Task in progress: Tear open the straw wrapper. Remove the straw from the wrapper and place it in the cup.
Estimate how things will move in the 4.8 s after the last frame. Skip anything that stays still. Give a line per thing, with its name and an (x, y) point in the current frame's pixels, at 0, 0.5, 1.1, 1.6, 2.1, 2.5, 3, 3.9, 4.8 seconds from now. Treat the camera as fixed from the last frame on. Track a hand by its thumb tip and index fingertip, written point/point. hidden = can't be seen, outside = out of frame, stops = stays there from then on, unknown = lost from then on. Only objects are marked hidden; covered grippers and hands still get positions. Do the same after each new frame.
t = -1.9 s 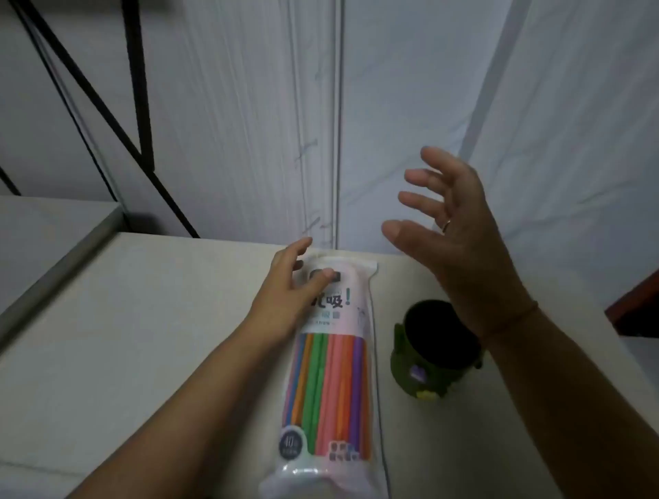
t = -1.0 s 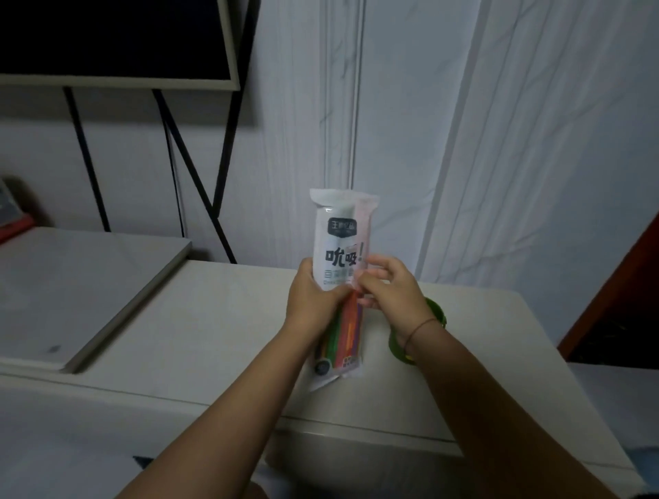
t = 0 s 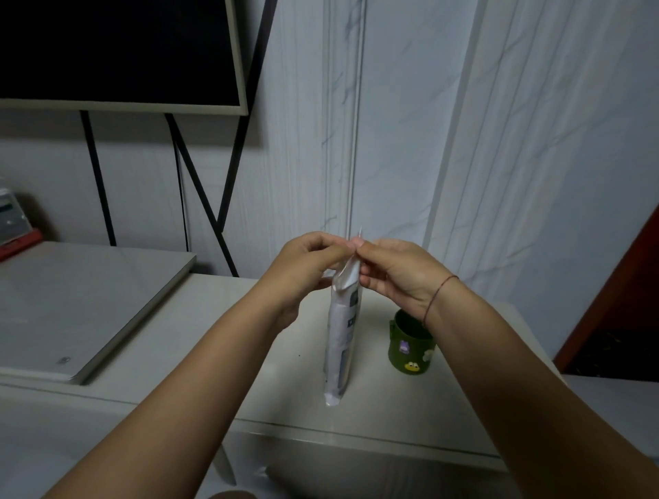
white plastic straw package: (343, 324) (346, 326) (346, 314) (341, 321) (339, 325) (300, 279) (290, 290) (285, 323) (290, 330)
bunch of green, pink and orange straws: hidden hidden hidden hidden hidden hidden (395, 345) (395, 326) (414, 321)
left hand: (354, 243)/(355, 249) (356, 255)/(355, 268) (315, 240)/(318, 253) (343, 258)/(345, 280) (329, 308)/(343, 313) (337, 298)/(322, 278) (327, 302)/(313, 286) (307, 313)/(299, 303) (313, 320)/(303, 312)
right hand: (351, 238)/(352, 252) (357, 251)/(354, 257) (394, 257)/(394, 265) (396, 294)/(375, 286) (404, 332)/(388, 316) (421, 325)/(396, 315) (397, 326)/(390, 319) (410, 316)/(407, 313) (400, 311)/(394, 302)

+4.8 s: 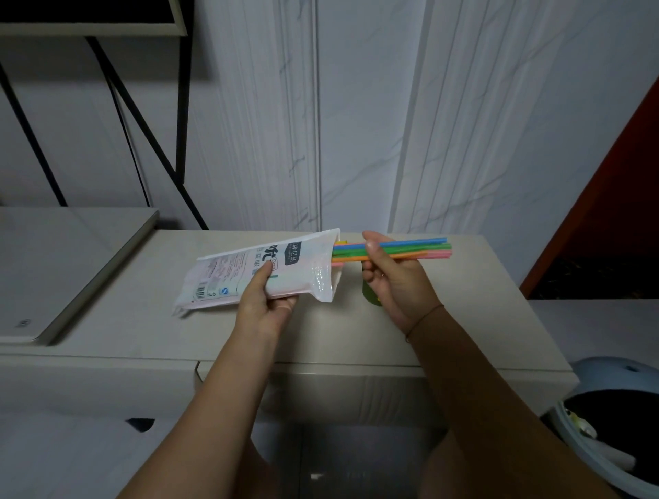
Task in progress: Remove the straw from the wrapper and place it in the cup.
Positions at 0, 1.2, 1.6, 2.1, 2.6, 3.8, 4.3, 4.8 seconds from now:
white plastic straw package: (259, 273) (233, 275) (230, 278) (218, 277) (242, 273) (247, 276) (232, 280) (228, 280)
bunch of green, pink and orange straws: (381, 251) (370, 244) (397, 238) (502, 221) (437, 232) stops
bunch of green, blue and orange straws: hidden (334, 234) (331, 234) (322, 234) (350, 238) (386, 249) (416, 242) (520, 213)
left hand: (282, 260)/(272, 254) (257, 257)/(245, 257) (253, 261)/(243, 259) (239, 259)/(231, 258) (264, 259)/(255, 256) (269, 260)/(260, 258) (256, 263)/(247, 260) (253, 265)/(244, 262)
right hand: (367, 242)/(362, 235) (400, 230)/(396, 237) (413, 225)/(407, 229) (506, 208)/(504, 215) (424, 234)/(422, 234) (394, 233)/(384, 236) (412, 228)/(406, 232) (488, 202)/(489, 212)

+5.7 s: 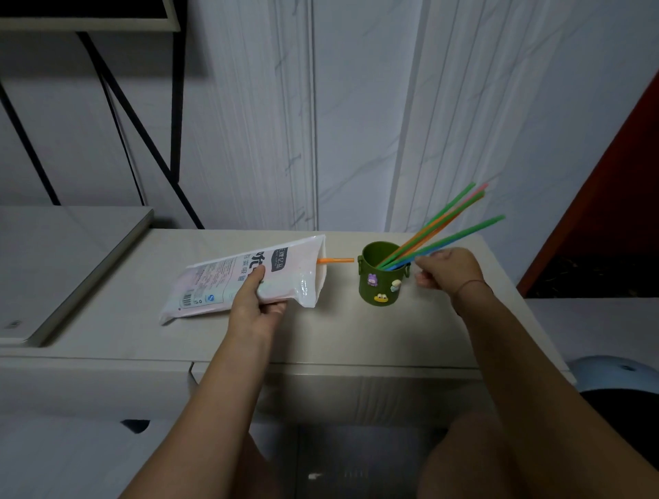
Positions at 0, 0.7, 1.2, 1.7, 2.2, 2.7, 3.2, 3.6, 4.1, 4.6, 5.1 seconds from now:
white plastic straw package: (247, 279) (246, 232) (242, 274) (233, 278) (242, 280) (240, 283) (210, 286) stops
bunch of pink, green, yellow and orange straws: hidden hidden (346, 270) (356, 263) (377, 259) (393, 256) (467, 234) (493, 225) (521, 218) (510, 216) (469, 218)
left hand: (273, 265)/(262, 262) (303, 251)/(273, 228) (275, 265)/(262, 257) (262, 265)/(249, 258) (269, 268)/(253, 265) (267, 272)/(254, 268) (241, 271)/(230, 267) stops
right hand: (416, 260)/(420, 264) (362, 264)/(344, 260) (351, 257)/(345, 265) (387, 250)/(383, 253) (379, 247)/(375, 248) (380, 243)/(375, 246) (459, 219)/(452, 221) (478, 211)/(477, 216) (510, 203)/(508, 207) (492, 203)/(490, 208) (454, 206)/(449, 215)

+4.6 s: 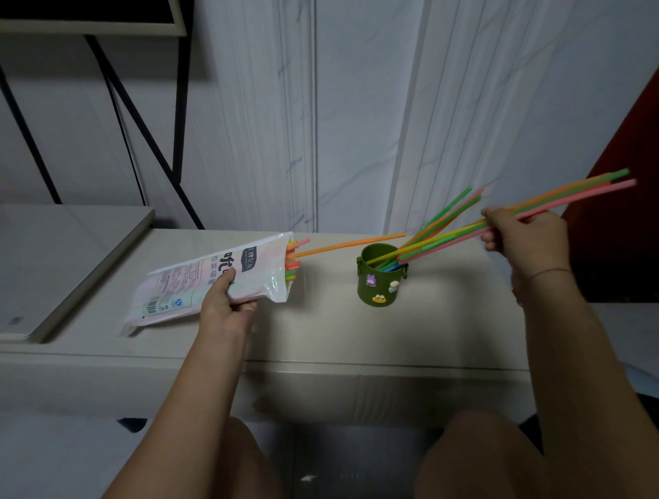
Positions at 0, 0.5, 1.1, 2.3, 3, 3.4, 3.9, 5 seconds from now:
white plastic straw package: (211, 281) (213, 283) (219, 283) (235, 280) (227, 285) (247, 281) (248, 257) (238, 235)
bunch of pink, green, yellow and orange straws: (505, 219) (463, 219) (437, 228) stops
orange straw: (346, 245) (344, 245) (346, 247) (370, 247) (483, 232) (436, 240) (435, 246) (435, 246)
left hand: (240, 266)/(227, 263) (242, 269)/(230, 266) (248, 270)/(237, 268) (264, 267)/(252, 262) (260, 272)/(248, 269) (275, 270)/(262, 264) (289, 258)/(272, 247) (291, 250)/(263, 228)
right hand: (487, 206)/(486, 211) (451, 209)/(446, 218) (433, 214)/(439, 211) (391, 273)/(390, 264) (469, 229)/(458, 228) (413, 248)/(405, 259) (371, 269)/(351, 271) (353, 259)/(343, 253)

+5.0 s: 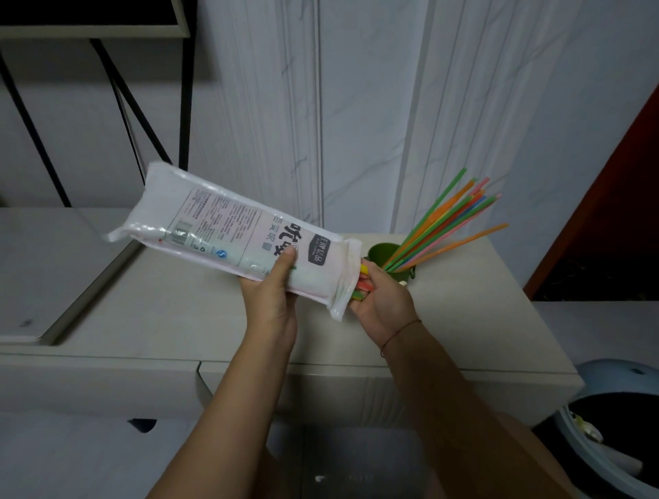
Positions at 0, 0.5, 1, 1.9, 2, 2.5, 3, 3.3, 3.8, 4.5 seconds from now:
white plastic straw package: (243, 237) (248, 273) (254, 285) (263, 296) (255, 297) (238, 295) (239, 294) (236, 293) (250, 289) (284, 280)
bunch of yellow and pink straws: (364, 276) (357, 272) (373, 273) (395, 260) (404, 257) (499, 218) (505, 203) (451, 203) (428, 226) (434, 219)
bunch of pink straws: hidden hidden hidden (358, 296) (350, 293) (332, 281) (335, 280) (332, 281) (343, 279) (387, 274)
left hand: (296, 251)/(268, 230) (279, 267)/(266, 258) (283, 277)/(268, 268) (288, 285)/(275, 279) (281, 286)/(268, 280) (266, 282)/(256, 276) (268, 279)/(256, 275) (264, 281)/(252, 277) (278, 277)/(266, 273) (313, 269)/(299, 263)
right hand: (360, 260)/(349, 254) (367, 266)/(364, 260) (376, 262)/(369, 256) (375, 258)/(369, 257) (394, 248)/(390, 251) (492, 203)/(492, 212) (486, 192)/(481, 206) (439, 197)/(440, 206) (455, 186)/(449, 196) (463, 226)/(477, 212)

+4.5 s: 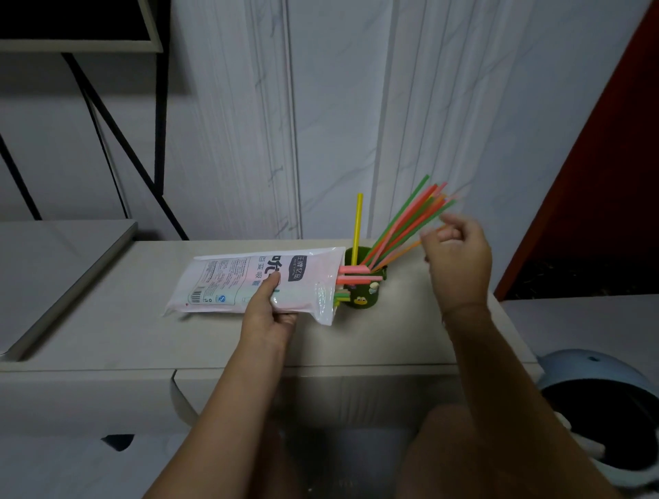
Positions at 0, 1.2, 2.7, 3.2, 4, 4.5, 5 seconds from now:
white plastic straw package: (259, 284) (277, 292) (262, 283) (267, 271) (250, 258) (258, 283) (259, 284)
bunch of pink straws: (358, 275) (416, 278) (404, 233) (404, 242) stops
bunch of pink, green and yellow straws: hidden (358, 303) (343, 292) (351, 273) (359, 272) (365, 271) (388, 262)
left hand: (288, 272)/(274, 268) (303, 281)/(290, 275) (286, 272)/(274, 265) (283, 260)/(278, 254) (286, 259)/(274, 247) (284, 273)/(271, 263) (287, 275)/(272, 267)
right hand: (424, 227)/(436, 213) (411, 261)/(404, 263) (397, 234)/(392, 235) (384, 269)/(389, 272) (355, 282)/(350, 280) (367, 266)/(358, 264) (390, 254)/(386, 253)

